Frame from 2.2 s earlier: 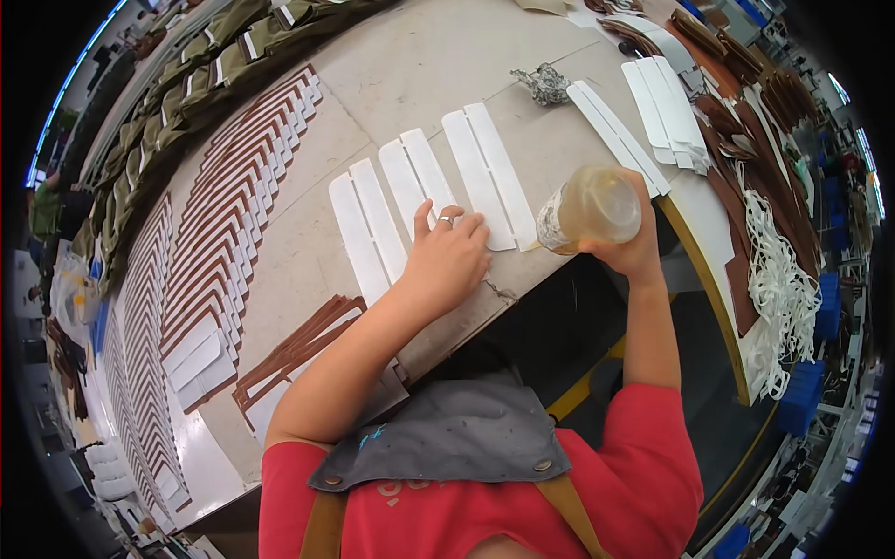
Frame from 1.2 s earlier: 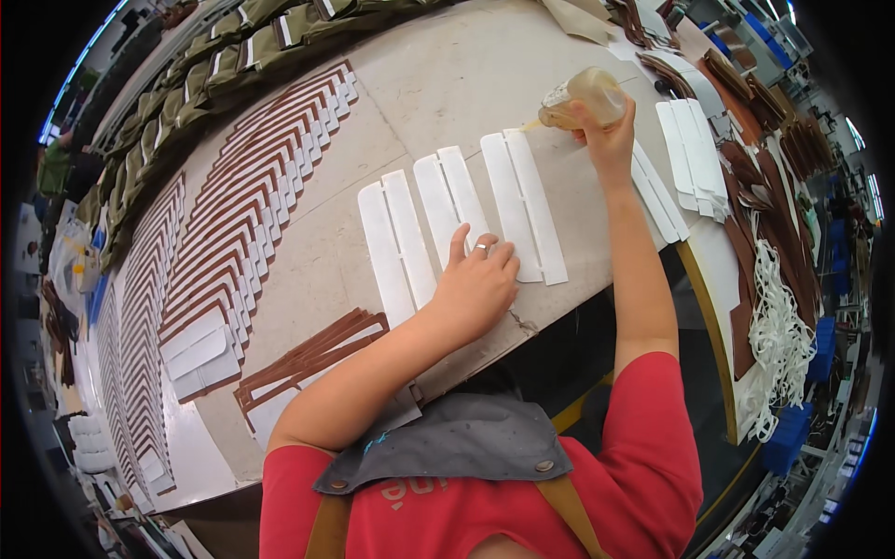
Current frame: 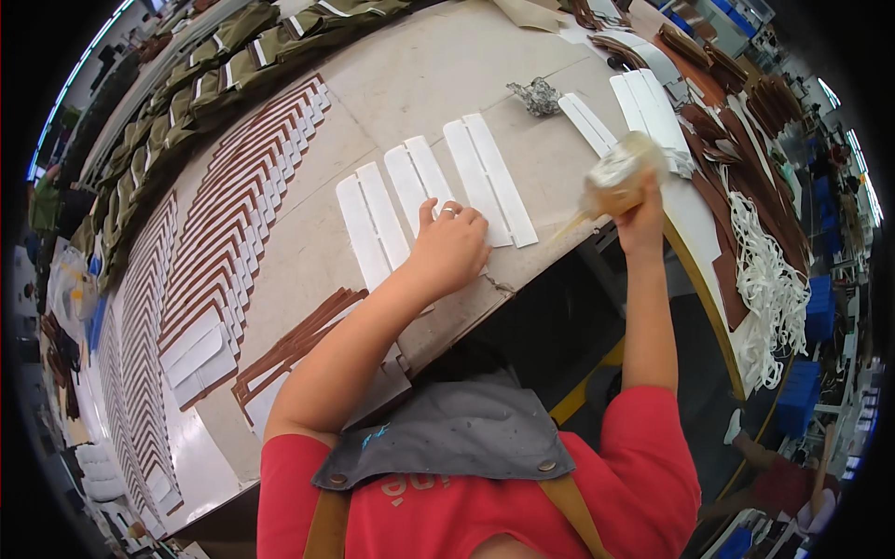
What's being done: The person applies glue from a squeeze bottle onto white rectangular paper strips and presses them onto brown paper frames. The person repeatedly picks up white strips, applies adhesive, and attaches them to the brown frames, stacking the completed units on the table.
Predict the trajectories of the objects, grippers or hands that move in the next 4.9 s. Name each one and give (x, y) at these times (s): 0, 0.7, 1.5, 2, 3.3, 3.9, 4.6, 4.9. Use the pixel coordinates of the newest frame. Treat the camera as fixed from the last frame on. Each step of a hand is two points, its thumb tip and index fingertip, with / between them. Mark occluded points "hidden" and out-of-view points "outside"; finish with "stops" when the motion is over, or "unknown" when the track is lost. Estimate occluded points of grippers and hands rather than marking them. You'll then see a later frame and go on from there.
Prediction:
glue squeeze bottle: (620, 177) (562, 185) (571, 188) stops
white slotted paper strip: (373, 229) (384, 239) (287, 355) (319, 387) (314, 388) stops
brown frame with white lining: (322, 373) (322, 373) (322, 373) (322, 373) (322, 373) (322, 398) stops
left hand: (481, 247)/(478, 227) (395, 309)/(396, 299) (249, 406)/(240, 403) (294, 437)/(277, 424) (283, 438)/(276, 416) (315, 412)/(308, 401) (325, 413)/(318, 399) (323, 410)/(316, 399)
right hand: (654, 164)/(632, 156) (539, 168)/(548, 142) (380, 318)/(385, 269) (404, 369)/(386, 342) (396, 368)/(371, 342) (319, 363)/(308, 351) stops

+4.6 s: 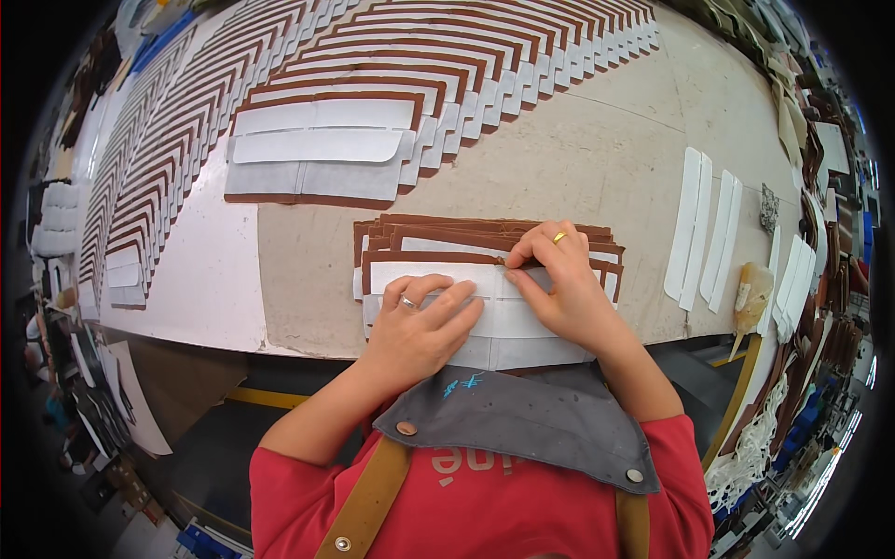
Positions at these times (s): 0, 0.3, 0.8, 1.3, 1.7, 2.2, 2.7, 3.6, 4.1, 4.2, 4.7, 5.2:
white slotted paper strip: (489, 299) (491, 298) (469, 309) (300, 170) (303, 147) stops
white slotted paper strip: (689, 228) (689, 228) (689, 228) (689, 228) (689, 228) (689, 228) (684, 224) (531, 200) (513, 291) (510, 299) (509, 289) (511, 290)
brown frame with white lining: (489, 314) (491, 314) (469, 322) (303, 191) (302, 166) stops
left hand: (459, 323)/(473, 307) (463, 320)/(473, 306) (368, 288)/(340, 242) (216, 171)/(199, 152) (236, 135)/(221, 118) (240, 136)/(226, 116) (253, 118)/(245, 96) (409, 239)/(415, 213) (409, 312)/(383, 283) (408, 317)/(381, 289) (411, 307)/(414, 276) (416, 305)/(422, 270)
right hand: (518, 273)/(519, 269) (518, 274)/(519, 259) (521, 284)/(522, 267) (416, 142)/(420, 129) (403, 127)/(417, 97) (398, 128)/(404, 126) (683, 172)/(687, 174) (635, 223)/(627, 191) (602, 323)/(637, 283) (596, 330)/(631, 291) (587, 325)/(594, 292) (586, 327)/(591, 296)

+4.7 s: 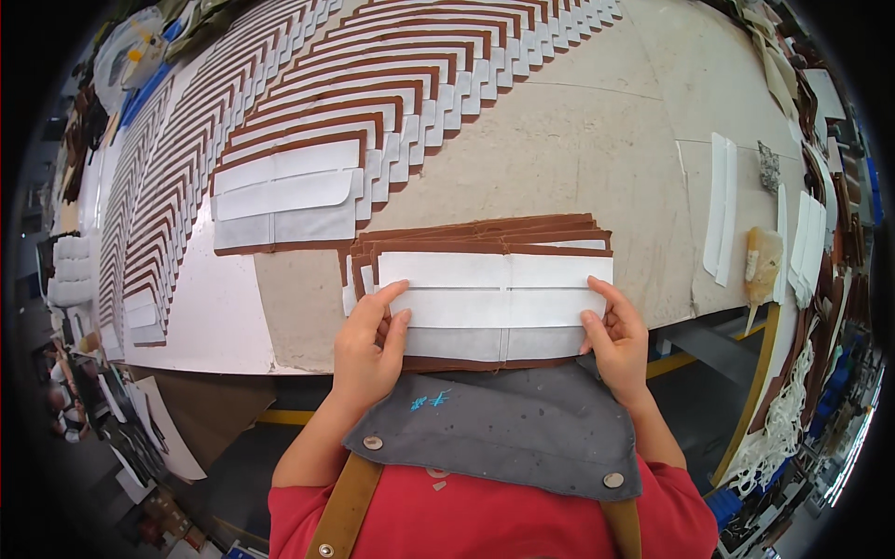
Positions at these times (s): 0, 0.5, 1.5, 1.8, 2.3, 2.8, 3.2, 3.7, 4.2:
left hand: (404, 317)/(402, 287) (408, 315)/(408, 281) (403, 313)/(406, 282) (487, 319)/(506, 299) (490, 321)/(502, 300) (417, 285)/(414, 260) (551, 340)/(578, 310) (548, 333)/(568, 285) (441, 316)/(431, 256)
right hand: (584, 317)/(589, 282) (585, 318)/(586, 286) (606, 301)/(605, 278) (541, 271)/(544, 251) (537, 260)/(536, 258) (536, 261)/(538, 256) (618, 285)/(620, 271) (599, 304)/(589, 272) (605, 303)/(595, 271)

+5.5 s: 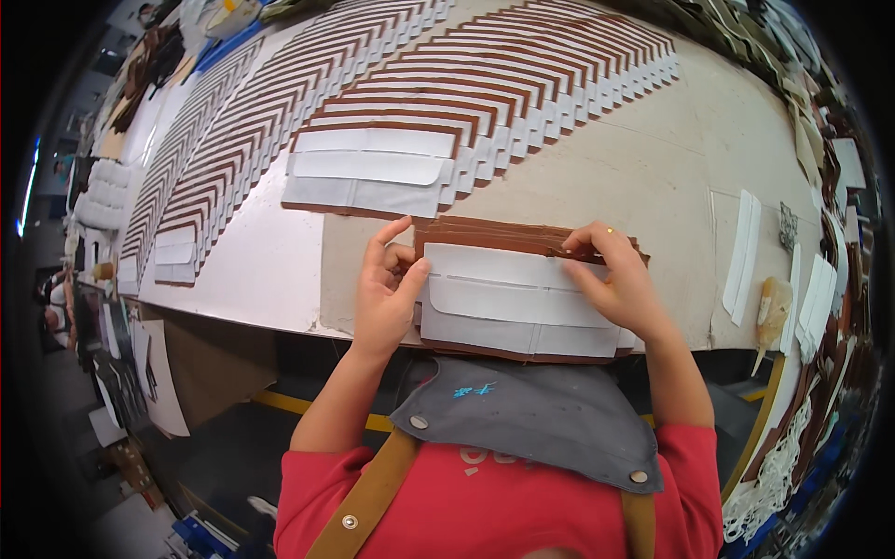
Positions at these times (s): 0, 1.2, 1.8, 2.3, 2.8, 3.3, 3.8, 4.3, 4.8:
white slotted paper strip: (524, 286) (353, 167) (363, 165) stops
white slotted paper strip: (741, 257) (741, 257) (728, 260) (756, 182) (606, 236) (550, 286) (548, 291) (543, 292) (549, 285)
brown frame with white lining: (523, 300) (354, 183) stops
left hand: (422, 264)/(407, 219) (287, 156)/(277, 137) (314, 135)/(310, 117) (486, 236)/(494, 211) (499, 251)/(499, 242) (466, 304)/(455, 265) (469, 303)/(473, 273) (462, 305)/(467, 274) (474, 296)/(478, 271)
right hand: (570, 270)/(574, 254) (434, 158)/(437, 145) (738, 206)/(740, 206) (765, 192)/(761, 183) (686, 247)/(680, 221) (635, 313)/(644, 283) (631, 319)/(629, 291) (629, 318)/(628, 283) (630, 277)/(632, 256)

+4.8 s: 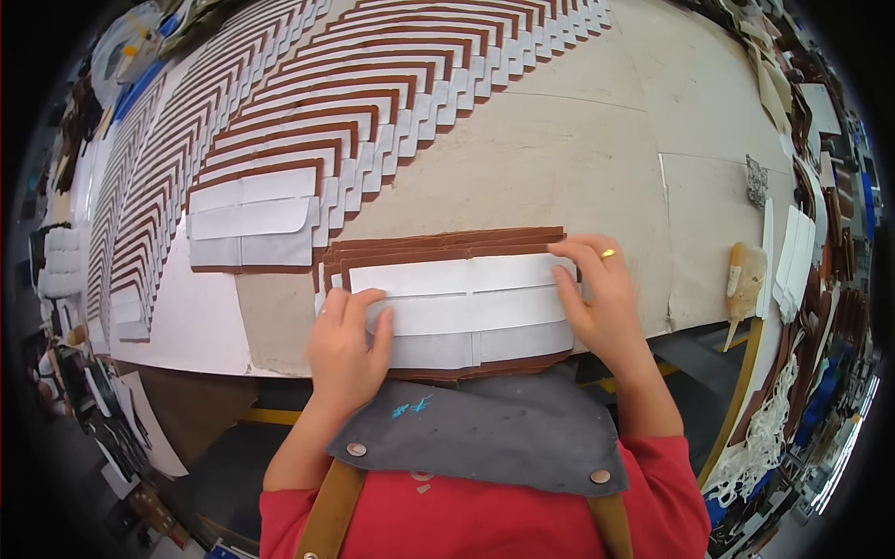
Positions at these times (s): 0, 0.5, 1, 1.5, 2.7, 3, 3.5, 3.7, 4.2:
white slotted paper strip: (464, 293) (464, 294) (466, 295) (462, 308) (456, 299) (453, 298) (459, 301) (450, 306) (451, 308)
left hand: (386, 318)/(384, 293) (436, 286)/(440, 249) (429, 267)/(436, 250) (430, 277)/(441, 274) (527, 358)/(526, 289) (497, 363)/(474, 289) (408, 338)/(374, 280) (390, 327)/(369, 275) (387, 320)/(368, 265)
right hand: (560, 271)/(558, 248) (498, 266)/(493, 251) (494, 268)/(490, 249) (495, 275)/(501, 268) (573, 299)/(571, 291) (576, 299)/(572, 293) (575, 298)/(572, 292) (562, 284)/(565, 268) (480, 269)/(480, 262)

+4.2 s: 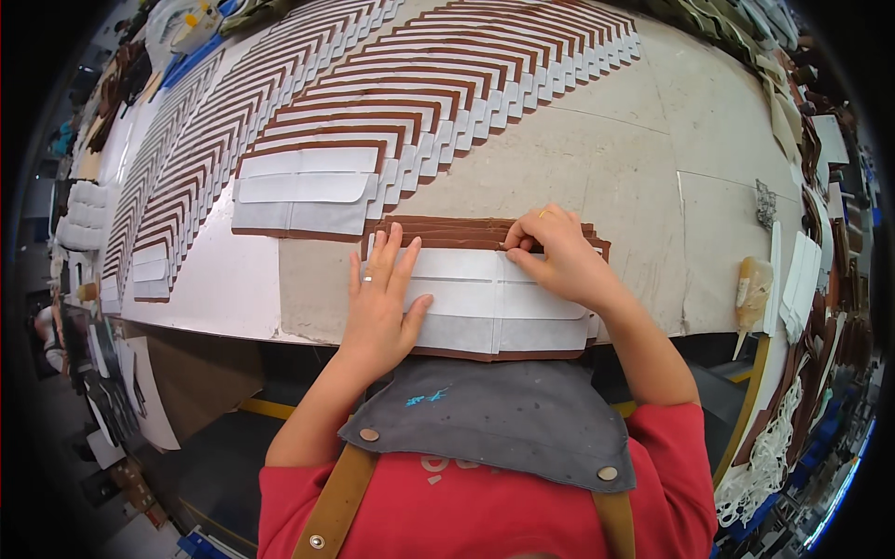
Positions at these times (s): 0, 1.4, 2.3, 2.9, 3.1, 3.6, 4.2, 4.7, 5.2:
white slotted paper strip: (492, 284) (605, 176) (603, 177) (603, 177) (603, 177) (606, 171) (606, 171) (604, 151) (343, 163)
brown frame with white lining: (491, 300) (601, 187) (598, 189) (598, 189) (598, 189) (601, 184) (599, 183) (597, 165) (343, 180)
left hand: (425, 297)/(416, 241) (543, 126)/(545, 103) (578, 188)/(575, 138) unknown
right hand: (518, 257)/(518, 251) (644, 165)/(632, 157) (606, 195)/(613, 160) (635, 185)/(643, 160) (620, 164)/(623, 152) (639, 165)/(637, 155) (679, 210)/(679, 198) (693, 183)/(686, 177) (481, 145)/(479, 139)

